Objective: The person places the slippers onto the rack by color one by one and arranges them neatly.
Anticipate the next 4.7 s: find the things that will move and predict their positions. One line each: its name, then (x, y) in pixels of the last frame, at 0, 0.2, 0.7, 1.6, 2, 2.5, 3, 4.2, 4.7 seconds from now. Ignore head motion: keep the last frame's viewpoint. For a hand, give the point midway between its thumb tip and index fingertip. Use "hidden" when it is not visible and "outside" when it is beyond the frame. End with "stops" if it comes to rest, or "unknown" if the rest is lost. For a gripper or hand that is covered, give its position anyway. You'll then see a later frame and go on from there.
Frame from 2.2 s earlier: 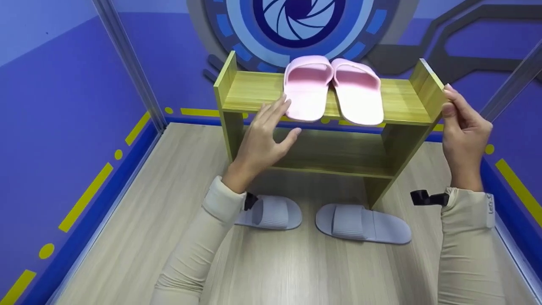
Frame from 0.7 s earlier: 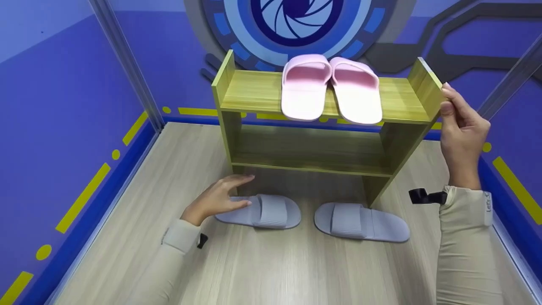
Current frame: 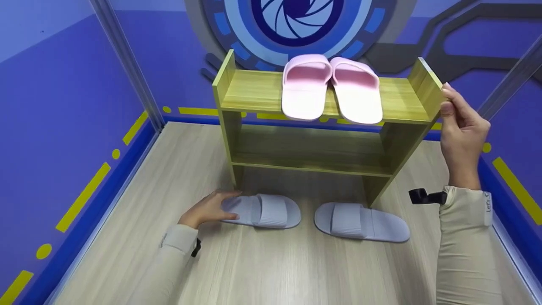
gray slipper: (258, 210) (258, 210) (259, 210) (258, 211) (258, 213) (259, 214) (266, 213) (276, 208) (277, 206)
left hand: (243, 208) (242, 211) (238, 213) (236, 216) (235, 218) (236, 217) (241, 214) (248, 207) (249, 205)

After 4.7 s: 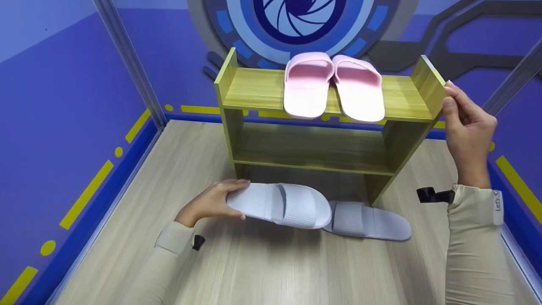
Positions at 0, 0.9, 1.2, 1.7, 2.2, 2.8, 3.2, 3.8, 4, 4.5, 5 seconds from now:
gray slipper: (279, 204) (286, 189) (287, 184) (290, 168) (296, 158) (292, 148) stops
left hand: (251, 203) (257, 194) (258, 190) (263, 182) (270, 175) (273, 165) (275, 167) (268, 169) (267, 170) (277, 171) (284, 169)

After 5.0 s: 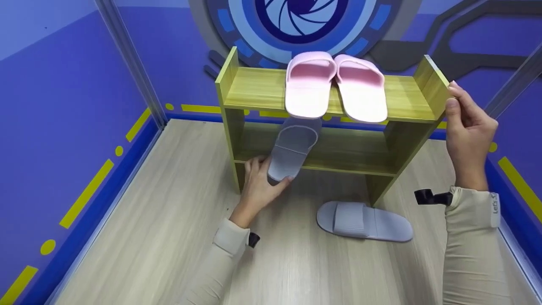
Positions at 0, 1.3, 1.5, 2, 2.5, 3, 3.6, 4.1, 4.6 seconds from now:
left hand: (285, 170) (293, 172) (291, 173) (284, 168) (259, 146) (225, 116) (218, 85) (228, 83) (227, 82)
right hand: (450, 97) (451, 97) (450, 98) (453, 103) (444, 132) (420, 165) (398, 202) (389, 220) (387, 226)

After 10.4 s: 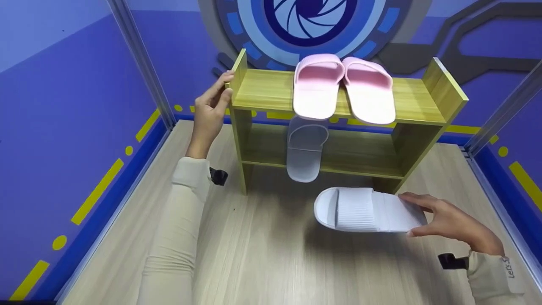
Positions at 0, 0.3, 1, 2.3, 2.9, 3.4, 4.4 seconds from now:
gray slipper: (371, 211) (370, 205) (361, 189) (354, 154) (362, 151) stops
right hand: (404, 217) (405, 213) (396, 205) (382, 187) (378, 179) (378, 180) (375, 184)

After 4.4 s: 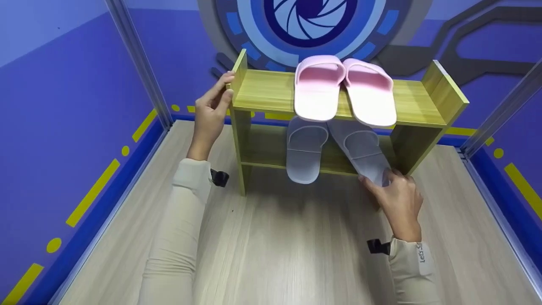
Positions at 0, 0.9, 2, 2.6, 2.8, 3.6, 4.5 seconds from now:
gray slipper: (361, 151) (360, 152) (354, 152) (349, 152) (348, 151) stops
right hand: (375, 185) (375, 184) (367, 186) (361, 188) (359, 188) (355, 188) (349, 183)

